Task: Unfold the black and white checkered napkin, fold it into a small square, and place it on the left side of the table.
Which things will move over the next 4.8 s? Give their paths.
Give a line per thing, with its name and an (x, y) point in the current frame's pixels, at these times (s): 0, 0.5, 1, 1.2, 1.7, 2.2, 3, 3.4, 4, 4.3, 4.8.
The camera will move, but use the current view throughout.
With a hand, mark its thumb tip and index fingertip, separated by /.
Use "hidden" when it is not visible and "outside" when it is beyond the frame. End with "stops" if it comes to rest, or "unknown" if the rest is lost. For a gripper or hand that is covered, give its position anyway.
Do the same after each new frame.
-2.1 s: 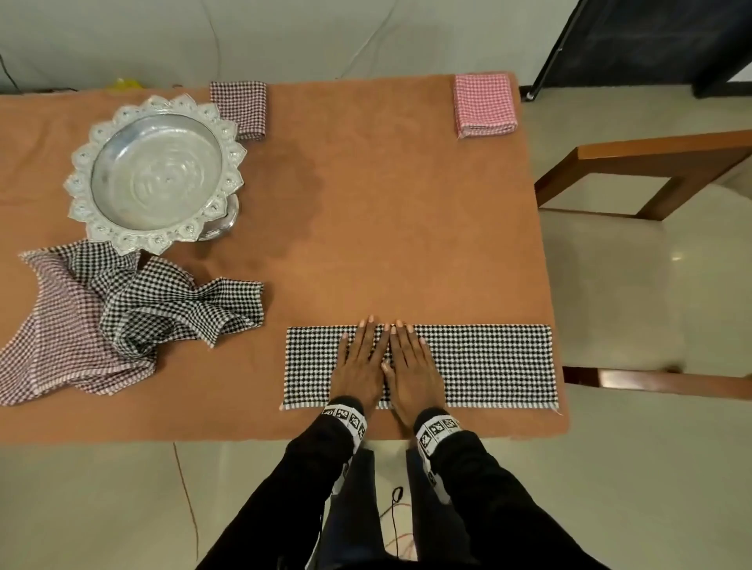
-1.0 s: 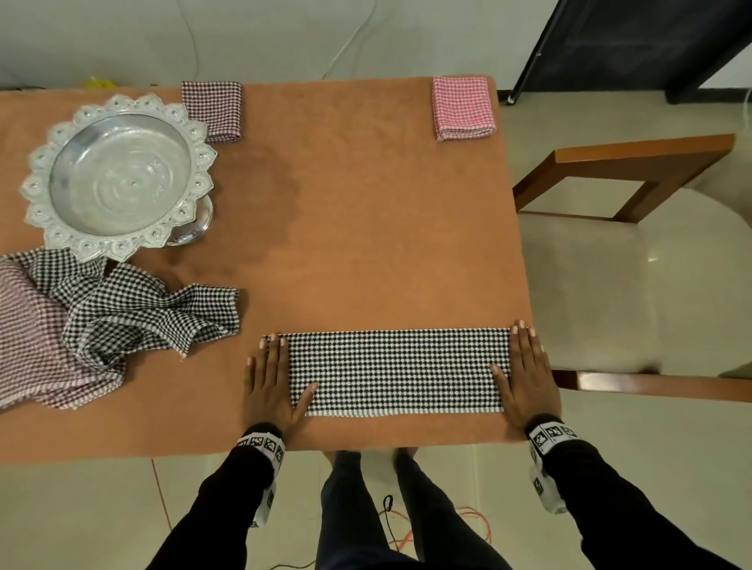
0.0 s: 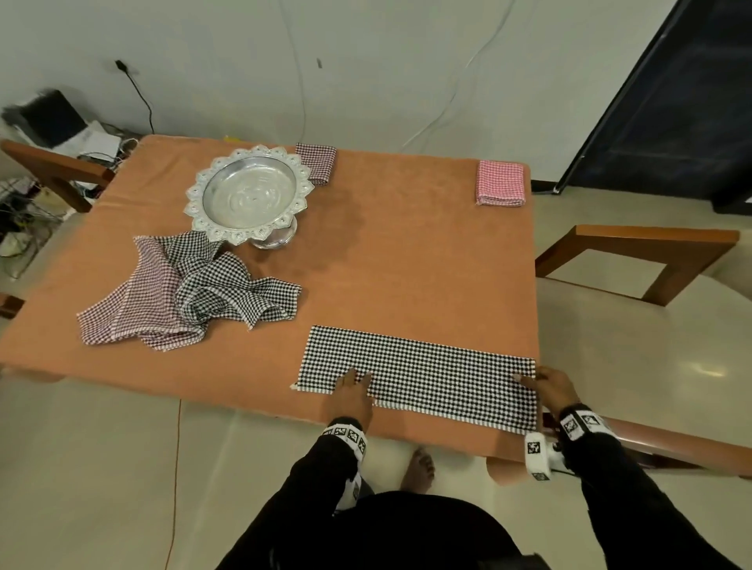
black and white checkered napkin: (417, 377) (412, 374) (372, 362) (363, 364) (357, 366) (360, 367) (428, 370) stops
left hand: (370, 398)/(368, 372) (369, 399)/(367, 372) (332, 347)/(336, 355) (319, 340)/(322, 353) (309, 362)/(304, 360) (310, 362)/(305, 360) (364, 351)/(366, 348) (391, 367)/(390, 339) (396, 369)/(389, 336) (397, 369)/(389, 335) (402, 387)/(408, 353)
right hand: (518, 381)/(521, 378) (518, 384)/(521, 373) (358, 357)/(361, 344) (330, 359)/(328, 347) (365, 369)/(358, 357) (402, 387)/(413, 380) (479, 390)/(486, 382) (395, 364)/(405, 339) (448, 377)/(474, 349) (449, 374)/(478, 348) (475, 379)/(485, 364)

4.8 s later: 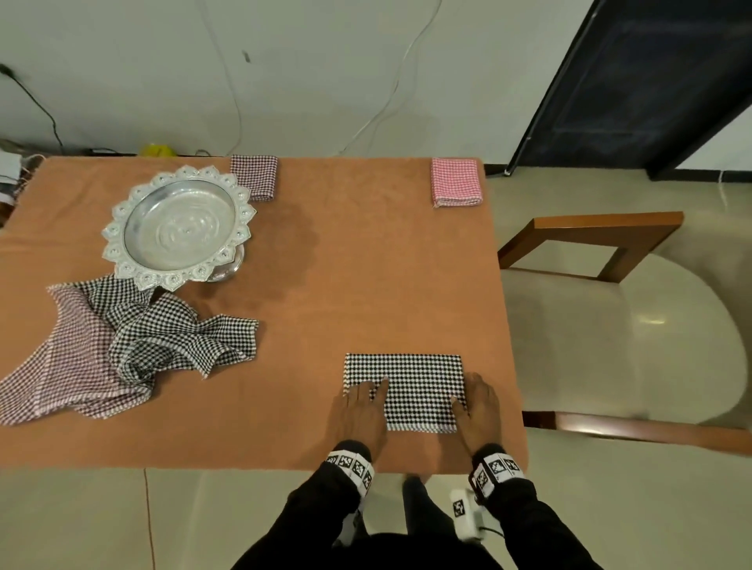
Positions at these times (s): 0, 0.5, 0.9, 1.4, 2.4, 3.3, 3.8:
black and white checkered napkin: (404, 391) (405, 392) (387, 390) (373, 389) stops
left hand: (380, 419)/(382, 380) (369, 423)/(380, 385) (379, 396)/(374, 383) (359, 394)/(353, 390) (359, 396)/(354, 362) (360, 419)/(334, 398) (365, 412)/(358, 421)
right hand: (454, 397)/(462, 378) (460, 395)/(464, 384) (418, 385)/(420, 365) (363, 407)/(358, 377) (356, 396)/(369, 363) (397, 397)/(404, 363) (393, 404)/(395, 392)

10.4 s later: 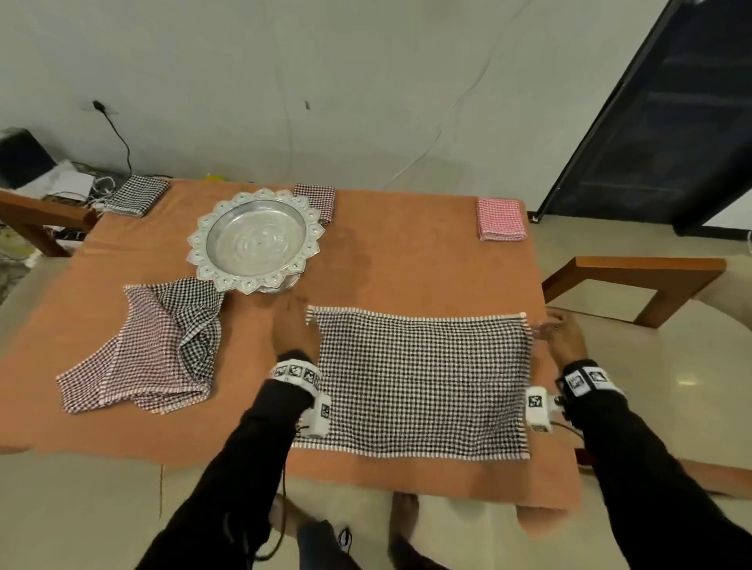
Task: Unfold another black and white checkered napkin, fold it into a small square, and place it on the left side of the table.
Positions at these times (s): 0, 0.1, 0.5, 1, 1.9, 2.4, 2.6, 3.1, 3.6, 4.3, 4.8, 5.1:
left hand: (312, 321)/(308, 304) (322, 352)/(315, 334) (304, 437)/(285, 429) (303, 447)/(295, 449) (327, 402)/(313, 385) (378, 357)/(370, 328) (378, 358)/(367, 330) (348, 349)/(330, 323) (348, 349)/(330, 325) (361, 411)/(344, 379) (330, 408)/(313, 377) (332, 409)/(314, 384)
right hand: (538, 324)/(544, 316) (541, 352)/(544, 344) (517, 447)/(525, 443) (529, 484)/(544, 477) (502, 428)/(517, 424) (376, 345)/(391, 324) (375, 348)/(391, 324) (485, 356)/(508, 334) (484, 353)/(509, 335) (413, 416)/(432, 386) (504, 428)/(526, 404) (506, 425)/(525, 401)

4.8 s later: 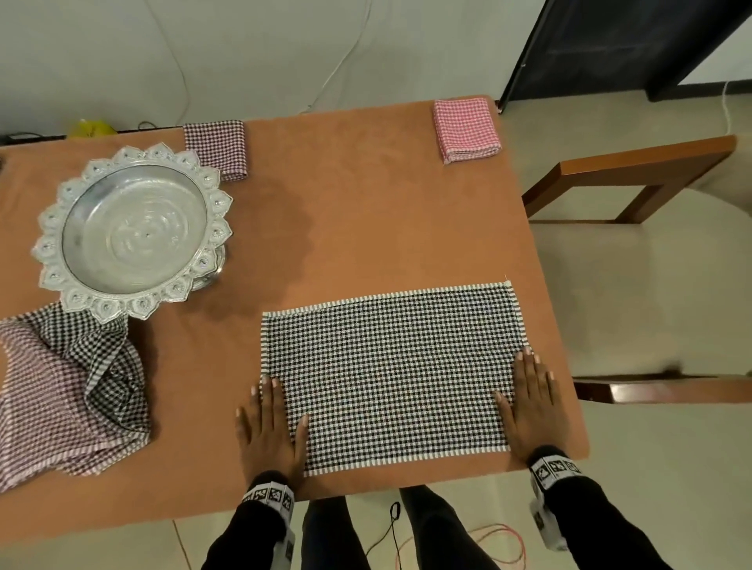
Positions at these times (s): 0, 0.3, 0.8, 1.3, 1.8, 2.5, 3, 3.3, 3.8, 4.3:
black and white checkered napkin: (397, 378) (397, 378) (397, 378) (400, 379) (405, 409) (408, 414) stops
left hand: (301, 418)/(273, 385) (304, 417)/(278, 390) (270, 331)/(269, 307) (276, 320)/(274, 318) (263, 437)/(260, 431) (276, 492)/(276, 481) (280, 492)/(280, 483) (305, 489)/(304, 468) (374, 418)/(368, 381) (325, 423)/(301, 389)
right hand: (501, 393)/(522, 359) (504, 389)/(521, 356) (497, 299)/(495, 283) (511, 291)/(506, 287) (550, 387)/(549, 382) (549, 452)/(547, 445) (550, 449)/(548, 446) (526, 448)/(522, 432) (383, 416)/(386, 379) (450, 405)/(470, 366)

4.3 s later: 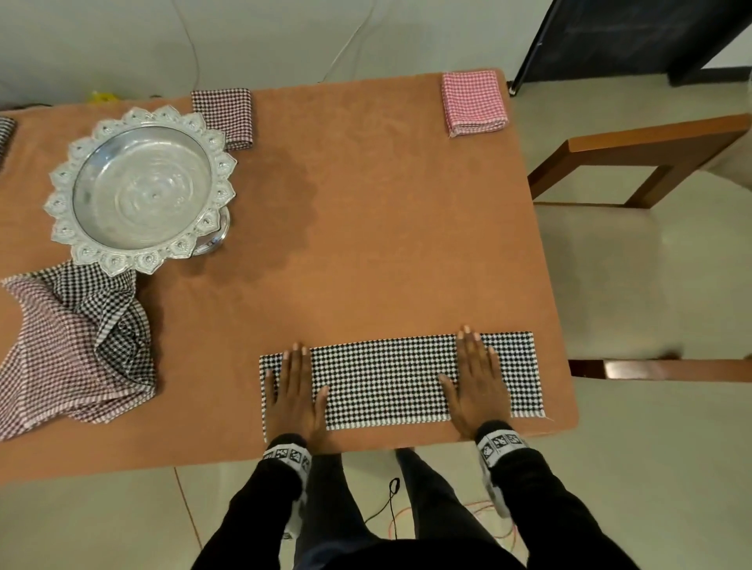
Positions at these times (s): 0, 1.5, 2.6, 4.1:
black and white checkered napkin: (399, 381) (405, 378) (338, 380) (423, 362)
left hand: (322, 386)/(300, 353) (343, 422)/(342, 381) (274, 382)/(278, 393) (344, 376)/(341, 370)
right hand: (444, 373)/(465, 336) (514, 348)/(524, 344) (284, 401)/(272, 395) (483, 372)/(489, 362)

